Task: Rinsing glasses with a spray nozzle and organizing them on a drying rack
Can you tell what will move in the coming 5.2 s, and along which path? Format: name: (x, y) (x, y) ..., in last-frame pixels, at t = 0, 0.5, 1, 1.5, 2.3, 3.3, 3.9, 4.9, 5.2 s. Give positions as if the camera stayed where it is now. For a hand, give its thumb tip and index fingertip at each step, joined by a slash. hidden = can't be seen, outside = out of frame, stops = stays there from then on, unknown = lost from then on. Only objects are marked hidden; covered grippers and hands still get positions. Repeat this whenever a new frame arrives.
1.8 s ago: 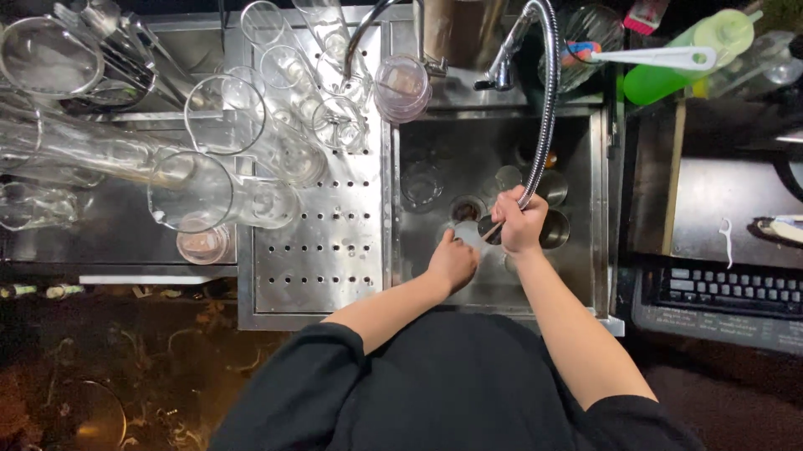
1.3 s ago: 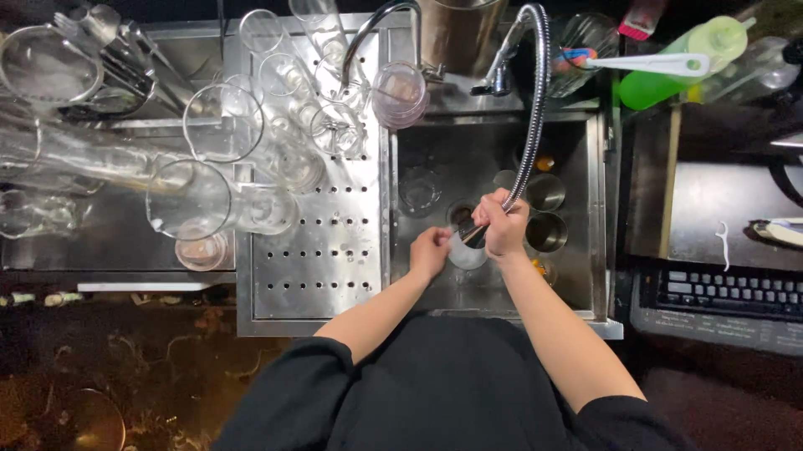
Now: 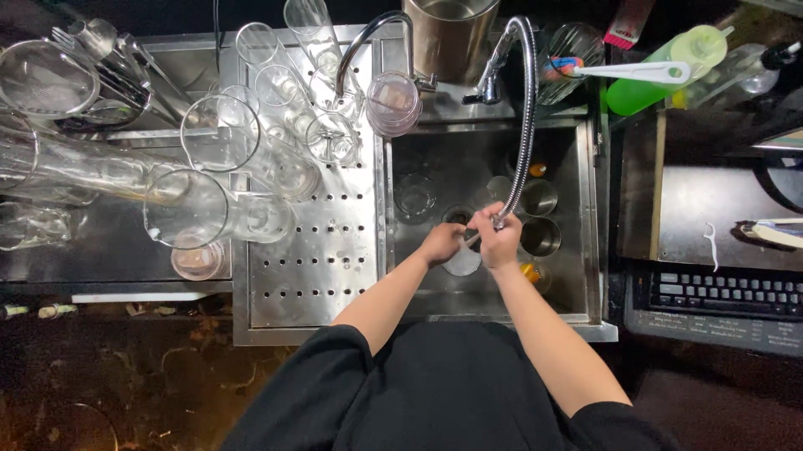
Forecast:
spray nozzle with flexible metal hose: (478, 234) (497, 232) (484, 238) (484, 235) (495, 221) (518, 227) (512, 221) (486, 236) (468, 227)
left hand: (462, 242)/(468, 237) (456, 248)/(460, 240) (463, 253)/(474, 249) (471, 262)/(467, 245) (471, 253)/(461, 254) (484, 218)/(474, 219) (488, 230)/(478, 220) (451, 263)/(447, 268) (453, 262)/(450, 266)
right hand: (473, 210)/(475, 220) (501, 205)/(504, 221) (478, 214)/(480, 226) (483, 213)/(486, 222) (492, 196)/(496, 206) (516, 193)/(520, 203) (512, 187)/(512, 200) (477, 210)/(485, 218) (459, 203)/(468, 208)

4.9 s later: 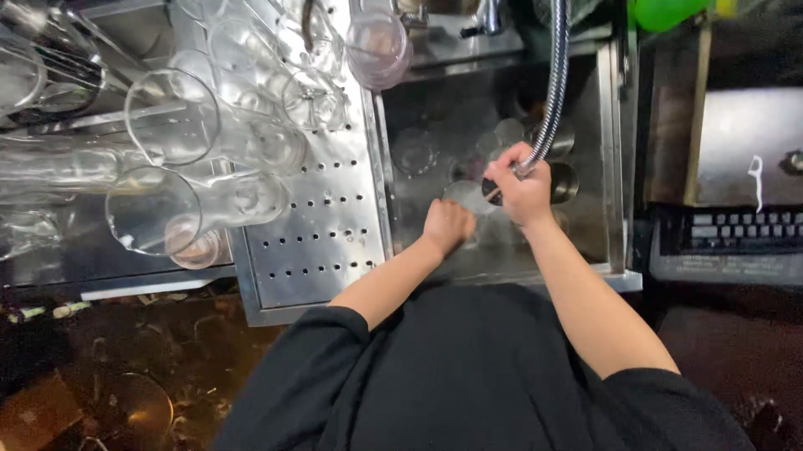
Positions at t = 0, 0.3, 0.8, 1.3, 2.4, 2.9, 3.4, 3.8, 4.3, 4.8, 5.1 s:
spray nozzle with flexible metal hose: (497, 187) (477, 178) (485, 182) (488, 182) (490, 181) (570, 157) stops
tall clear glass carafe: (468, 215) (461, 209) (463, 191) (462, 201) (464, 213) (482, 204) (520, 210) (521, 231) (63, 379) (25, 247) (19, 238)
left hand: (462, 219)/(458, 225) (463, 218)/(461, 222) (469, 203)/(464, 210) (466, 204)/(458, 209) (468, 181)/(468, 187) (485, 136)/(483, 149) (487, 123)/(487, 141) (416, 181)/(429, 193) outside/(32, 379) outside outside
right hand: (486, 165)/(495, 173) (465, 158)/(475, 164) (475, 163)/(480, 162) (506, 92)/(510, 75) (596, 91)/(487, 124) (624, 119)/(655, 96) (548, 223)/(556, 205) (568, 212)/(524, 209) (401, 267)/(385, 262) (367, 303)/(354, 293) (399, 267)/(386, 258)

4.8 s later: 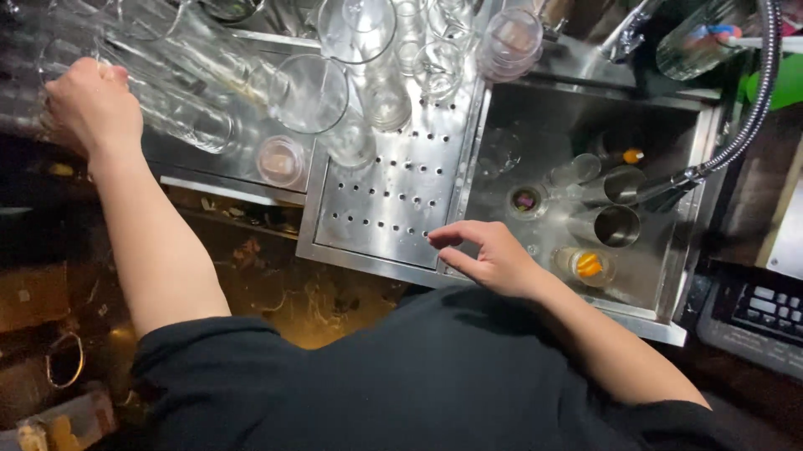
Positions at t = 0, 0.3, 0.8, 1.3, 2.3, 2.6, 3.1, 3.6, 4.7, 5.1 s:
spray nozzle with flexible metal hose: (662, 192) (662, 192) (662, 192) (658, 189) (533, 204) (537, 206) (555, 206) (529, 204) (537, 206) (542, 207)
tall clear glass carafe: (157, 110) (183, 92) stops
tall clear glass carafe: (330, 119) (330, 119) (338, 128) (545, 207) (499, 224) (497, 224) (518, 230) (508, 227) (512, 228) (518, 232)
chrome faucet lever: (615, 50) (615, 50) (615, 50) (615, 50) (613, 52) (598, 53) stops
left hand: (117, 72)/(110, 81) (125, 55)/(91, 31) (355, 150)/(342, 157) (546, 230)/(538, 234) (505, 234)/(498, 239) (502, 238)/(495, 242) (526, 234)/(527, 219) (496, 221)/(508, 206) (511, 223)/(524, 215) (534, 230)/(530, 221)
right hand: (443, 252)/(430, 241) (479, 232)/(467, 222) (562, 212)/(555, 196) (665, 168)/(674, 162) (575, 114)/(579, 59) (625, 126)/(550, 167) (642, 162)/(580, 179) (608, 155)/(550, 172) (609, 160)/(556, 174) (613, 160)/(560, 174)

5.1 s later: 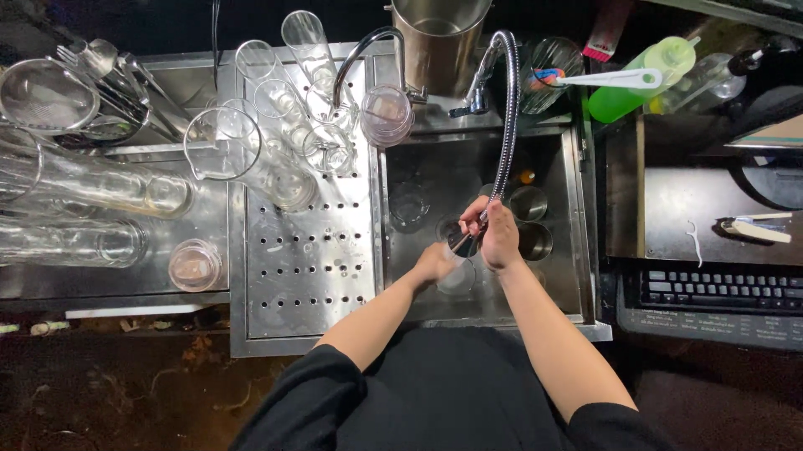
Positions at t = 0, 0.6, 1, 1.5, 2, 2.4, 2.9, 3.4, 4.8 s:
left hand: (464, 264)/(460, 255) (473, 272)/(465, 261) (451, 259)/(451, 254) (456, 262)/(450, 255) (457, 268)/(458, 256) (454, 261)/(458, 253) (456, 255)/(461, 248) (458, 265)/(458, 259) (452, 276)/(440, 248)
right hand: (497, 197)/(461, 216) (499, 199)/(465, 215) (500, 200)/(468, 216) (503, 200)/(473, 215) (501, 200)/(471, 214) (501, 200)/(470, 214) (501, 201)/(471, 214) (504, 199)/(471, 211) (470, 210)/(468, 216)

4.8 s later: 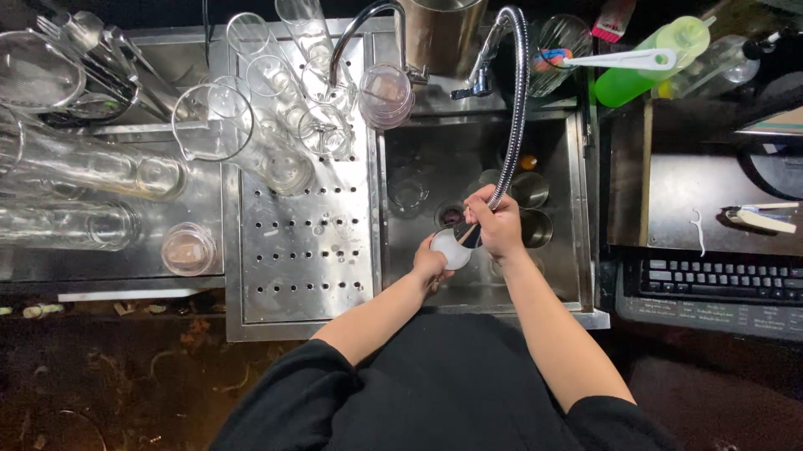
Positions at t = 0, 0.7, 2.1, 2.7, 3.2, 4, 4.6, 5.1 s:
spray nozzle with flexible metal hose: (469, 233) (471, 231) (487, 214) (506, 212) (510, 213) (483, 223) stops
left hand: (450, 264)/(438, 236) (441, 267)/(446, 239) (465, 228)/(457, 224) (467, 213)/(453, 209) (478, 217)/(462, 215) (457, 251)/(454, 259) (450, 272)/(442, 272) (447, 270)/(448, 274)
right hand: (468, 197)/(466, 203) (467, 197)/(469, 215) (484, 182)/(481, 188) (501, 190)/(498, 193) (504, 190)/(502, 190) (491, 182)/(488, 189) stops

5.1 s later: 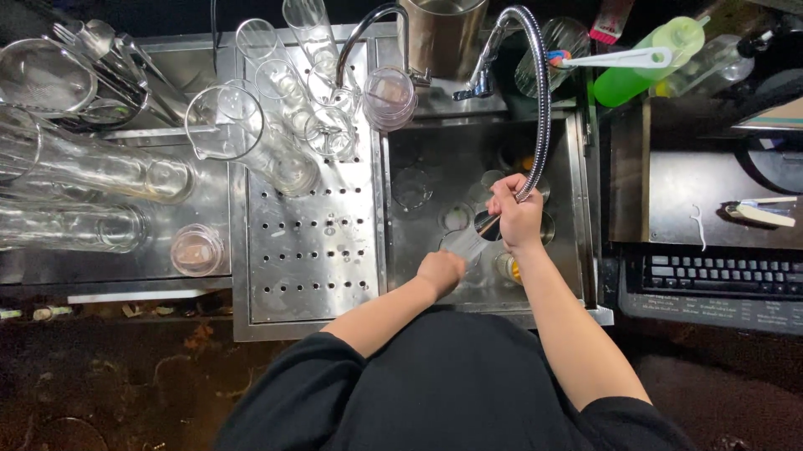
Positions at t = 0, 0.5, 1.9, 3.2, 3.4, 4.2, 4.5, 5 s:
left hand: (453, 268)/(453, 273) (456, 249)/(463, 226) (460, 248)/(463, 234) (461, 251)/(449, 237) (481, 241)/(470, 237) (455, 244)/(458, 244) (448, 243)/(450, 242) (454, 254)/(455, 248)
right hand: (496, 183)/(493, 189) (494, 183)/(492, 190) (486, 186)/(484, 193) (471, 199)/(471, 203) stops

